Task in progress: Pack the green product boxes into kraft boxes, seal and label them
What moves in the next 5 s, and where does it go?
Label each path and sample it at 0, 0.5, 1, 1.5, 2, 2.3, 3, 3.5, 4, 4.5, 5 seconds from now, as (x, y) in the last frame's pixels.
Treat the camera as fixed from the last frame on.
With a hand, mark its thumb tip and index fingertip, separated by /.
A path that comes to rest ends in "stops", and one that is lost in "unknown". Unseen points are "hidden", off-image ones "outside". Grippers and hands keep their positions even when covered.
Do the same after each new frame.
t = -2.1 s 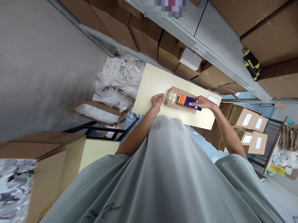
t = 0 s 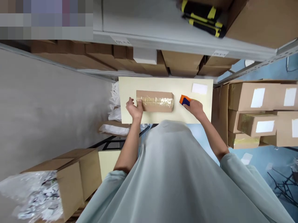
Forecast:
small kraft box: (155, 101) (155, 101) (155, 101) (156, 100) (157, 103) (155, 98) (143, 104) stops
orange and blue tape dispenser: (187, 102) (151, 17) (135, 7) (141, 12) (141, 12) (141, 12) (141, 12) (135, 6) (155, 95) (159, 118) (167, 126)
left hand: (141, 98)/(136, 96) (161, 55)/(152, 24) (147, 75)/(138, 57) (147, 101)/(141, 99) (141, 101)/(140, 101) (136, 105)/(137, 101) (122, 90)/(124, 82) (137, 77)/(140, 65) (153, 116)/(152, 111) (158, 132)/(158, 129) (146, 142)/(146, 130)
right hand: (184, 105)/(187, 104) (154, 38)/(155, 26) (142, 28)/outside (159, 103)/(174, 98) (168, 103)/(175, 100) (164, 104)/(171, 102) (158, 78)/(158, 64) (143, 29)/(143, 12) (152, 106)/(152, 97) (155, 130)/(157, 123) (167, 140)/(166, 130)

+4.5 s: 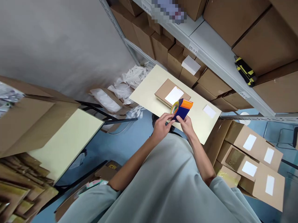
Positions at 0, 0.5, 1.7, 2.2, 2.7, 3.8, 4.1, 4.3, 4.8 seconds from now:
small kraft box: (172, 95) (172, 95) (172, 95) (172, 95) (172, 95) (177, 98) (178, 99) (178, 100) (176, 101)
orange and blue tape dispenser: (182, 110) (186, 120) (197, 122) (192, 123) (191, 119) (180, 126) (200, 127) (199, 113) (184, 117)
left hand: (175, 120)/(176, 118) (185, 114)/(184, 108) (167, 129)/(174, 132) (167, 113)/(167, 114) (170, 107)/(169, 107) (173, 106)/(169, 101) (172, 106)/(169, 101) (173, 106)/(169, 101) (166, 103)/(168, 98)
right hand: (177, 116)/(175, 114) (181, 130)/(182, 123) (192, 132)/(192, 130) (189, 128)/(191, 127) (188, 124)/(190, 123) (180, 132)/(179, 131) (198, 129)/(199, 130) (199, 117)/(197, 117) (183, 122)/(180, 119)

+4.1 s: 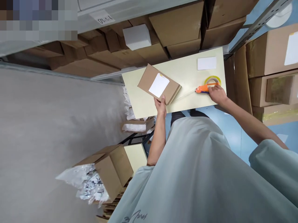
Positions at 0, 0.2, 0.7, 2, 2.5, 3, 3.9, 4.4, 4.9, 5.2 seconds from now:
small kraft box: (159, 84) (160, 85) (159, 88) (162, 93) (156, 91) (159, 92) (153, 101) (153, 101) (158, 89) (160, 90)
orange and blue tape dispenser: (208, 86) (196, 74) (183, 92) (189, 83) (179, 103) (199, 92) (174, 45) outside outside outside
left hand: (162, 94)/(157, 92) (162, 95)/(158, 92) (155, 98)/(153, 91) (152, 84)/(153, 81) (176, 94)/(176, 95) (179, 99)/(178, 99) (171, 70)/(170, 57) (142, 29)/outside (171, 97)/(169, 89) (176, 103)/(174, 97)
right hand: (207, 90)/(209, 91) (198, 78)/(197, 79) (187, 97)/(182, 96) (193, 88)/(189, 84) (181, 108)/(176, 104) (202, 98)/(199, 94) (176, 54)/(181, 50) outside (170, 51)/(170, 36) (185, 101)/(184, 98)

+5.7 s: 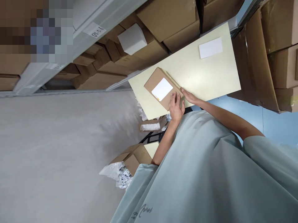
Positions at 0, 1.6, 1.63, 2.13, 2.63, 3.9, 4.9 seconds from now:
small kraft box: (163, 89) (166, 94) (166, 95) (166, 85) (166, 80) stops
left hand: (184, 100)/(181, 93) (156, 93)/(161, 94) (156, 94)/(161, 94) (161, 101)/(157, 89) (168, 98)/(151, 86) (203, 54)/(203, 55) (206, 43)/(201, 44)
right hand: (180, 86)/(178, 86) (180, 90)/(178, 93) (180, 91)/(178, 94) (179, 100)/(183, 89) (193, 89)/(192, 78) (224, 39)/(219, 43) (218, 37)/(214, 43)

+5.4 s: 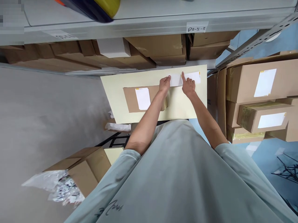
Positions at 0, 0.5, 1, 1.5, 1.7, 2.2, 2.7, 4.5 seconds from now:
white shipping label: (176, 79) (176, 80) (174, 82) (148, 107) (134, 113) (78, 131) (61, 134) (72, 138)
left hand: (171, 75)/(170, 81) (173, 76)/(170, 83) (172, 78)/(168, 88) (136, 101)/(140, 110) (120, 109)/(127, 118) (96, 128)/(98, 126) (48, 148)/(61, 142) (45, 109)/(62, 111)
right hand: (182, 84)/(184, 72) (179, 82)/(183, 74) (181, 81)/(183, 73) (163, 93)/(164, 98) (133, 119)/(144, 118) (76, 137)/(106, 135) (74, 132)/(97, 123) (73, 147)/(92, 141)

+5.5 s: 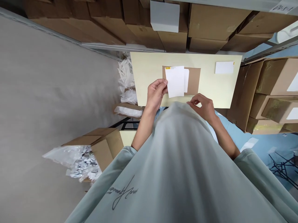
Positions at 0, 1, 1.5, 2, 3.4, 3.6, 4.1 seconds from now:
white shipping label: (175, 82) (189, 87) (183, 79) stops
left hand: (170, 78)/(166, 84) (184, 86)/(177, 89) (179, 76)/(174, 78) (179, 78)/(175, 79) (178, 86)/(175, 81) (178, 86)/(175, 81) (179, 75)/(178, 74)
right hand: (187, 102)/(191, 104) (195, 88)/(196, 91) (189, 80)/(190, 81) (186, 79)/(189, 82) (186, 84)/(187, 83) (185, 83)/(188, 83) (185, 75)/(184, 74)

